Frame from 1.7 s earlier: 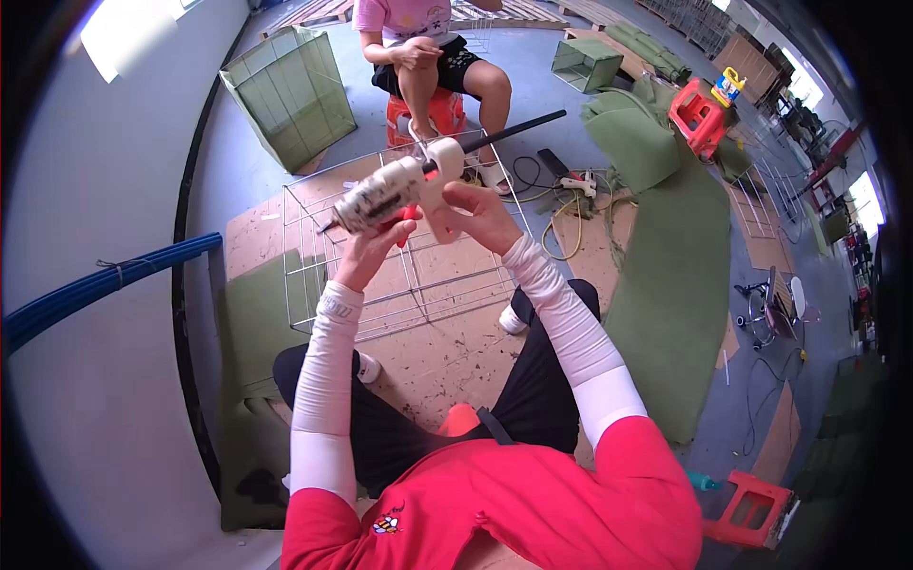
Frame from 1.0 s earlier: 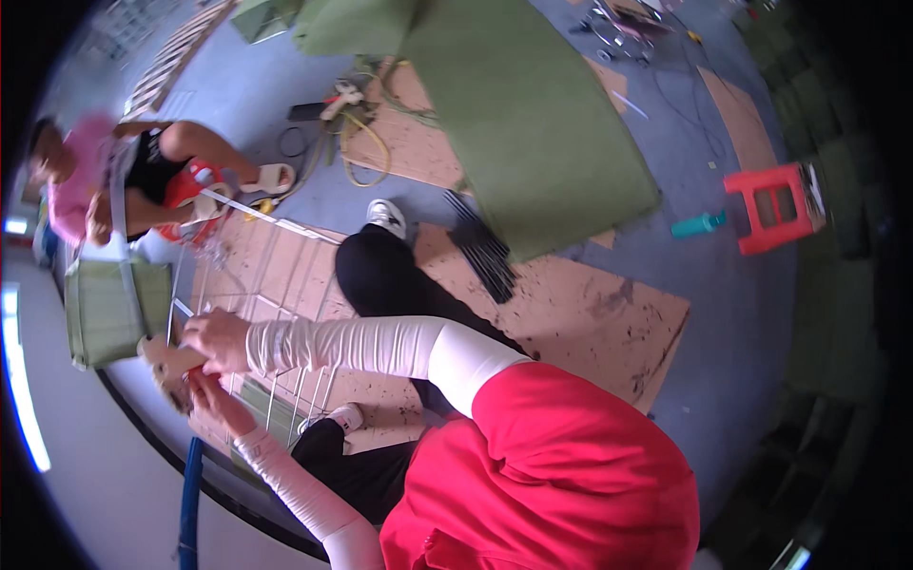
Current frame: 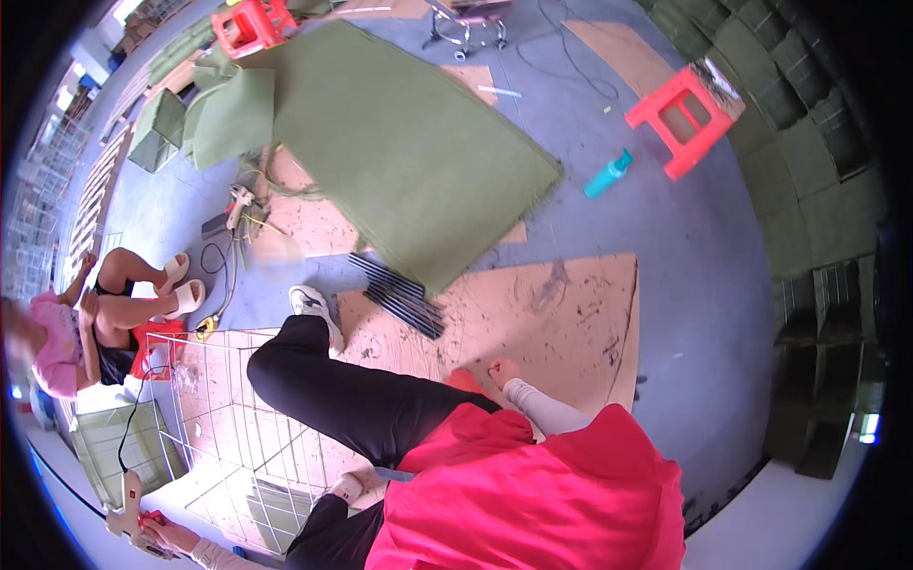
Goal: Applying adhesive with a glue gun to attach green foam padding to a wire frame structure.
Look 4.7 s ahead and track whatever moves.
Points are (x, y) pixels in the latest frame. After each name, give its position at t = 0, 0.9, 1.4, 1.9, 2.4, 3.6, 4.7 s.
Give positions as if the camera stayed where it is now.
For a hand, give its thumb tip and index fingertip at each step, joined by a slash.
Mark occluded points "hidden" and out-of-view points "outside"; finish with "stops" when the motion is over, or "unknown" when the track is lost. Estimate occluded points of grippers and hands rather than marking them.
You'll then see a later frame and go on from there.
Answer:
white hot glue gun with black glue stick: (131, 519) (178, 538) (193, 545) (180, 505) (183, 497) (152, 360) (166, 371)
bare metal wire frame: (240, 435) (240, 435) (240, 435) (240, 435) (240, 435) (246, 444) (256, 467)
left hand: (159, 460)/(164, 455) (192, 538)/(190, 529) (205, 544)/(202, 534) (191, 509)/(190, 499) (200, 500)/(201, 491) (294, 447)/(300, 458) (332, 464)/(298, 467)
right hand: (489, 368)/(490, 369) (461, 256)/(462, 249) (427, 298)/(425, 292) (191, 417)/(189, 408) (203, 473)/(180, 446) (175, 395)/(164, 390) (193, 390)/(179, 396)

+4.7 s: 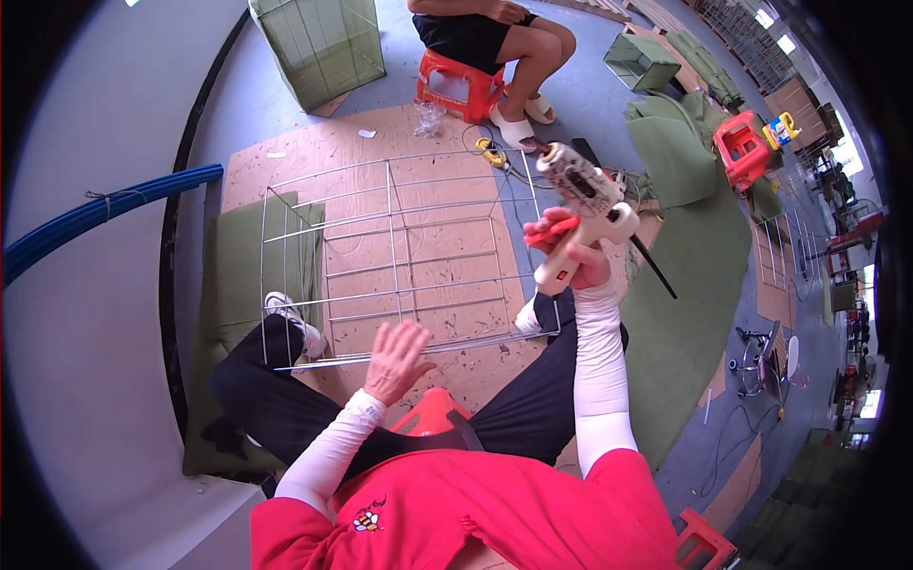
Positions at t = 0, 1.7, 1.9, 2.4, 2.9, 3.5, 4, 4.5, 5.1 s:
white hot glue gun with black glue stick: (588, 211) (582, 217) (588, 215) (586, 217) (578, 218) (624, 215) (750, 142) (824, 245) (617, 237)
bare metal wire frame: (399, 259) (400, 231) (396, 223) (396, 219) (401, 220) (394, 228) stops
left hand: (430, 363)/(427, 329) (357, 308)/(336, 277) (417, 323)/(402, 287) (362, 318)/(350, 286) (393, 325)/(379, 290) (243, 303)/(240, 310) (251, 302)/(267, 303) (251, 302)/(267, 304) (243, 286)/(263, 292)
right hand: (570, 249)/(545, 211) (555, 245)/(546, 217) (559, 238)/(549, 209) (559, 237)/(550, 209) (549, 240)/(538, 213) (598, 233)/(589, 202) (730, 140)/(720, 118) (815, 222)/(814, 211) (598, 255)/(587, 236)

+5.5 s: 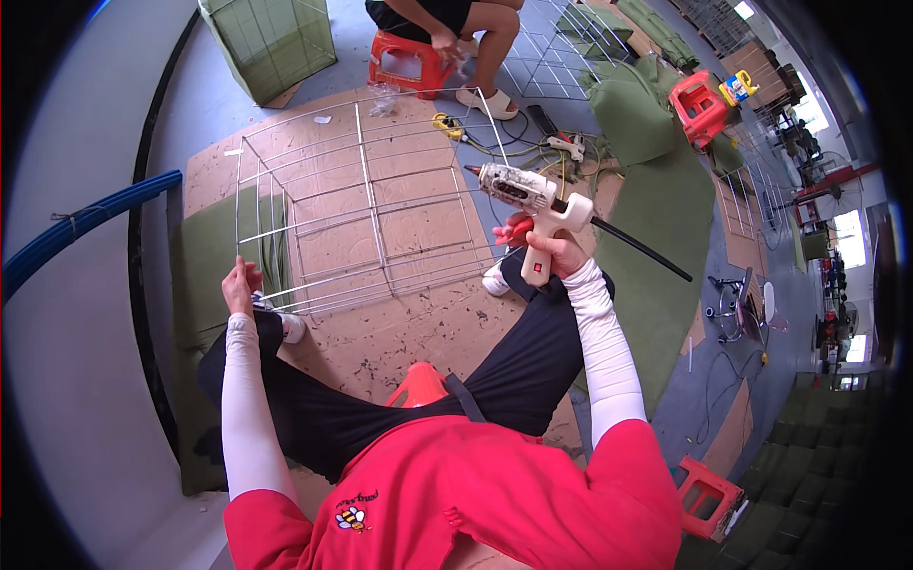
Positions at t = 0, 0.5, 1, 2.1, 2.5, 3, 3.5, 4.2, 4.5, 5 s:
white hot glue gun with black glue stick: (542, 208) (563, 202) (574, 199) (465, 229) (450, 237) (451, 229) (348, 257) (317, 254) (309, 249) (309, 251)
bare metal wire frame: (371, 202) (369, 197) (371, 197) (364, 177) (364, 202) (361, 174) (352, 173) (347, 171) (344, 168) (341, 167)
left hand: (239, 256)/(253, 266) (237, 246)/(248, 256) (244, 252)/(244, 257) (315, 226)/(307, 219) (254, 224)/(239, 224) (244, 223)/(237, 226) (251, 234)/(261, 234) (258, 230)/(267, 236) stops
right hand: (526, 236)/(512, 220) (547, 230)/(531, 214) (556, 222)/(540, 204) (461, 259)/(449, 246) (446, 266)/(435, 254) (446, 261)/(434, 247) (353, 288)/(344, 278) (314, 278)/(316, 278) (307, 271)/(310, 272) (306, 271)/(310, 272)

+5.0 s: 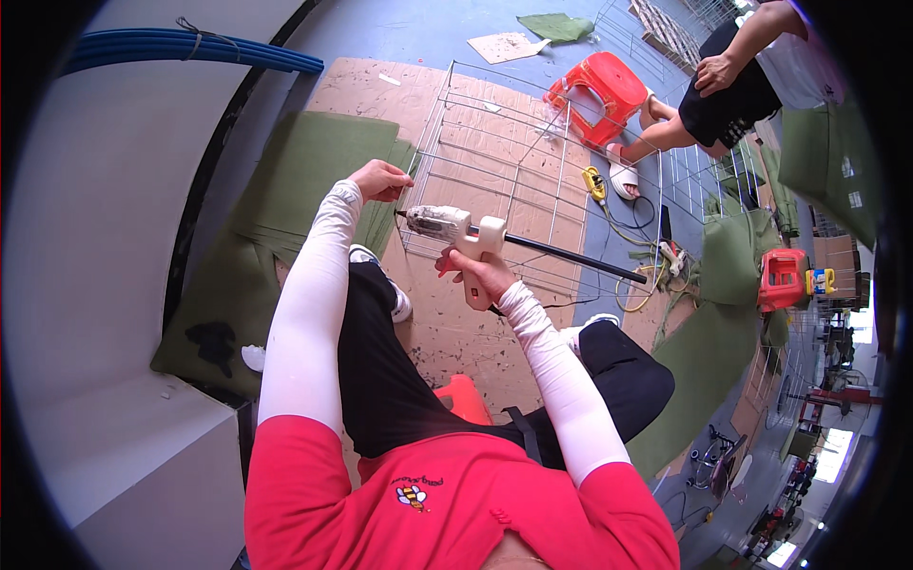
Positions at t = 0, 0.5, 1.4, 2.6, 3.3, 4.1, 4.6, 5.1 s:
white hot glue gun with black glue stick: (462, 237) (487, 245) (532, 263) (663, 305) (494, 246) (477, 236) stops
bare metal wire frame: (531, 180) (532, 180) (549, 188) (562, 187) (531, 175) (506, 172) stops
left hand: (410, 177)/(412, 185) (408, 177)/(410, 185) (410, 171)/(408, 181) (511, 204)/(505, 201) (405, 174)/(408, 182) (418, 177)/(420, 182) stops

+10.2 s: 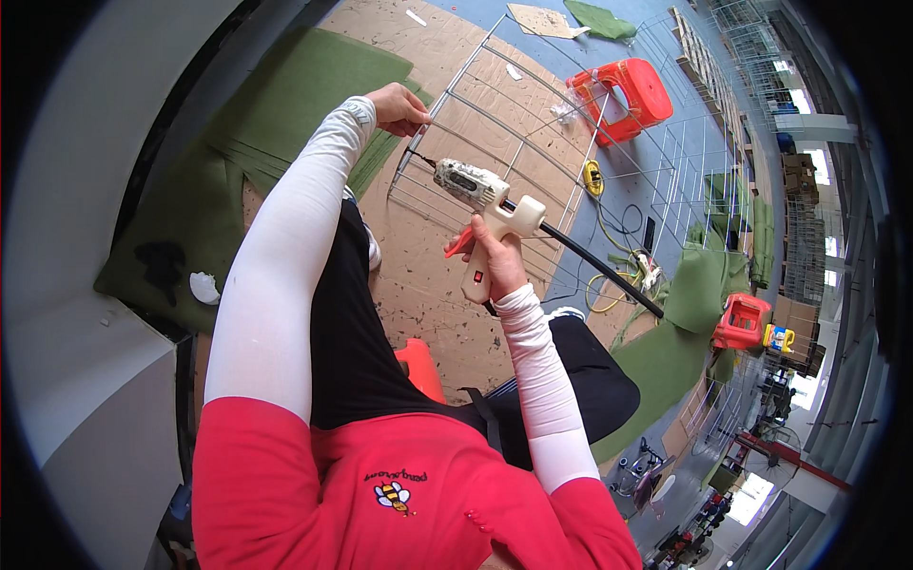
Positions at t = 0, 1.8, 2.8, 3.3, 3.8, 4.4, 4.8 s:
white hot glue gun with black glue stick: (492, 207) (499, 211) (505, 216) (507, 218) (510, 220) (515, 224) (517, 227)
right hand: (475, 218)/(467, 229) (480, 223)/(473, 233) (489, 225)/(478, 237) stops

